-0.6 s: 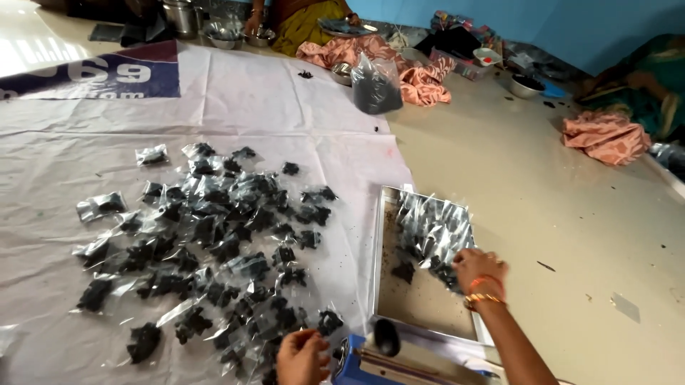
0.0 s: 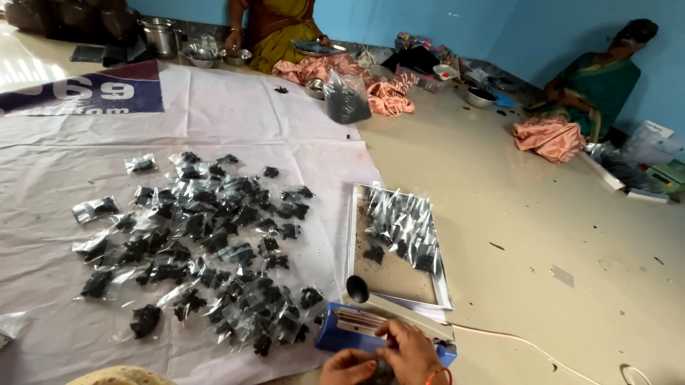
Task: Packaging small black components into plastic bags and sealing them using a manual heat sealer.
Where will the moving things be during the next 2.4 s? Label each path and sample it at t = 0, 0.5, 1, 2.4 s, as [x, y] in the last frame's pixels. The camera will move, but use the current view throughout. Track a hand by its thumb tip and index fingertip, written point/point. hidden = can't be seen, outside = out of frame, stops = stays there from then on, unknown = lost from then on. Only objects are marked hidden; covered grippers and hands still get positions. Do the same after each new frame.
small plastic bag of black components: [380, 371] [370, 355] [362, 349] [256, 308]
left hand: [372, 365]/[371, 358] [364, 353]/[364, 351] [364, 346]/[363, 350] [280, 322]/[276, 326]
right hand: [381, 354]/[382, 337] [385, 347]/[388, 341] [358, 267]/[359, 274] [402, 238]/[404, 237]

